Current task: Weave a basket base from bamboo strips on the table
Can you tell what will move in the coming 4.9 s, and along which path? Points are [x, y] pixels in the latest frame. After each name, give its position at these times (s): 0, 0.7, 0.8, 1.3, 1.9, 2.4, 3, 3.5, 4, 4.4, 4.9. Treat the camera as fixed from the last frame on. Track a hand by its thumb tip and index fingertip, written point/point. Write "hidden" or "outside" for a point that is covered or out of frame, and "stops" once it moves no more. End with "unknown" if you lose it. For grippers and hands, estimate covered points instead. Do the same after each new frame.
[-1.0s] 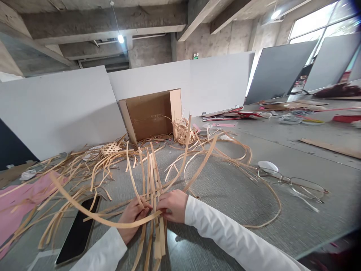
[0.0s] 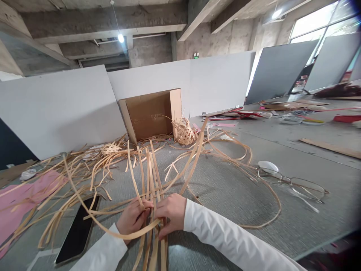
left hand: [148, 209]/[155, 208] [151, 207]/[156, 206] [152, 207]/[157, 205] [153, 209]/[161, 203] [155, 205]/[160, 205] [156, 203]/[161, 200] [158, 208]/[160, 198] [148, 212]/[146, 193] [133, 219]/[133, 209] [126, 216]/[140, 202] [134, 208]/[148, 202]
right hand: [158, 236]/[159, 221] [165, 187]/[161, 189] [160, 200]/[160, 201] [170, 229]/[163, 220] [161, 206]/[158, 204] [167, 203]/[161, 203] [161, 205]/[162, 205] [164, 202]/[167, 203] [165, 201]/[167, 203] [164, 199]/[166, 201] [161, 191]/[161, 192]

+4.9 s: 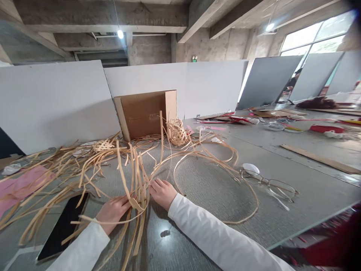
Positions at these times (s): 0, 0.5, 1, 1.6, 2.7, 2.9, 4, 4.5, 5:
left hand: [124, 205]/[137, 200] [126, 205]/[136, 197] [127, 202]/[135, 198] [123, 207]/[136, 198] [123, 207]/[135, 198] [125, 207]/[136, 196] [132, 215]/[139, 205] [130, 208]/[137, 205] [129, 209]/[134, 209]
right hand: [151, 189]/[151, 189] [150, 192]/[146, 187] [151, 195]/[142, 190] [151, 194]/[145, 188] [157, 195]/[149, 188] [160, 191]/[158, 194] [150, 201]/[150, 196] [150, 205]/[151, 197] [150, 208]/[151, 199]

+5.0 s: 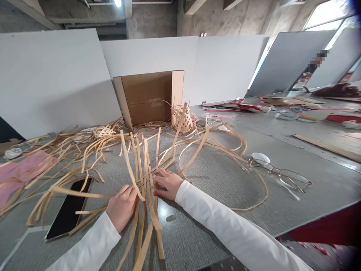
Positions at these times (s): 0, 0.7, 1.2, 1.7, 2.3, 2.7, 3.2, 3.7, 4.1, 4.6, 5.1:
left hand: [133, 195]/[138, 195] [126, 190]/[139, 183] [126, 190]/[137, 182] [135, 190]/[138, 183] [137, 193]/[139, 182] [136, 195]/[139, 182] [133, 195]/[138, 179] [136, 190]/[139, 177] [136, 192]/[138, 176] [136, 192]/[139, 176] [138, 191]/[140, 182]
right hand: [154, 194]/[155, 185] [153, 195]/[150, 178] [154, 196]/[149, 180] [154, 196]/[149, 179] [154, 196]/[150, 175] [154, 198]/[151, 173] [156, 199]/[151, 172] [156, 200]/[153, 169] [155, 200]/[152, 172] [156, 200]/[155, 172] [156, 199]/[154, 174]

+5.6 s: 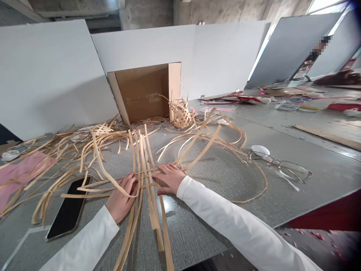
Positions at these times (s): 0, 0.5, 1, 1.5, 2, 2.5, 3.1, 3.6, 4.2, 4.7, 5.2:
left hand: [136, 189]/[139, 181] [136, 189]/[139, 179] [136, 187]/[139, 179] [136, 187]/[139, 179] [136, 184]/[139, 175] [136, 181]/[139, 176] [135, 181]/[139, 175] [133, 185]/[141, 175] [130, 185]/[141, 177] [134, 188]/[143, 185] [136, 190]/[143, 184]
right hand: [156, 196]/[152, 174] [155, 195]/[152, 174] [156, 195]/[153, 178] [156, 194]/[153, 183] [156, 194]/[152, 180] [156, 193]/[152, 178] [156, 193]/[151, 176] [155, 176]/[150, 174] [156, 173]/[151, 172] [153, 184]/[147, 183] [159, 168]/[164, 171]

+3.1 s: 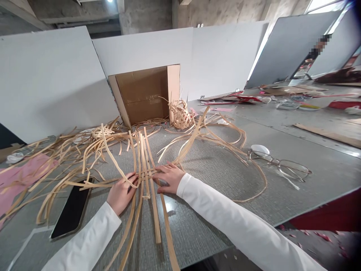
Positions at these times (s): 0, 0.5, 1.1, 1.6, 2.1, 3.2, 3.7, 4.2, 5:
long single bamboo strip: hidden hidden hidden hidden hidden hidden hidden [191, 129] [198, 126]
left hand: [136, 181]/[140, 176] [134, 185]/[142, 176] [131, 185]/[142, 178] [135, 189]/[144, 186] [137, 190]/[144, 184] [135, 188]/[142, 183] [135, 188]/[142, 184] [136, 189]/[143, 183] [130, 187]/[140, 179]
right hand: [157, 193]/[152, 177] [155, 177]/[151, 174] [157, 174]/[151, 172] [153, 184]/[148, 183] [159, 168]/[165, 171] [169, 158]/[160, 151] unknown

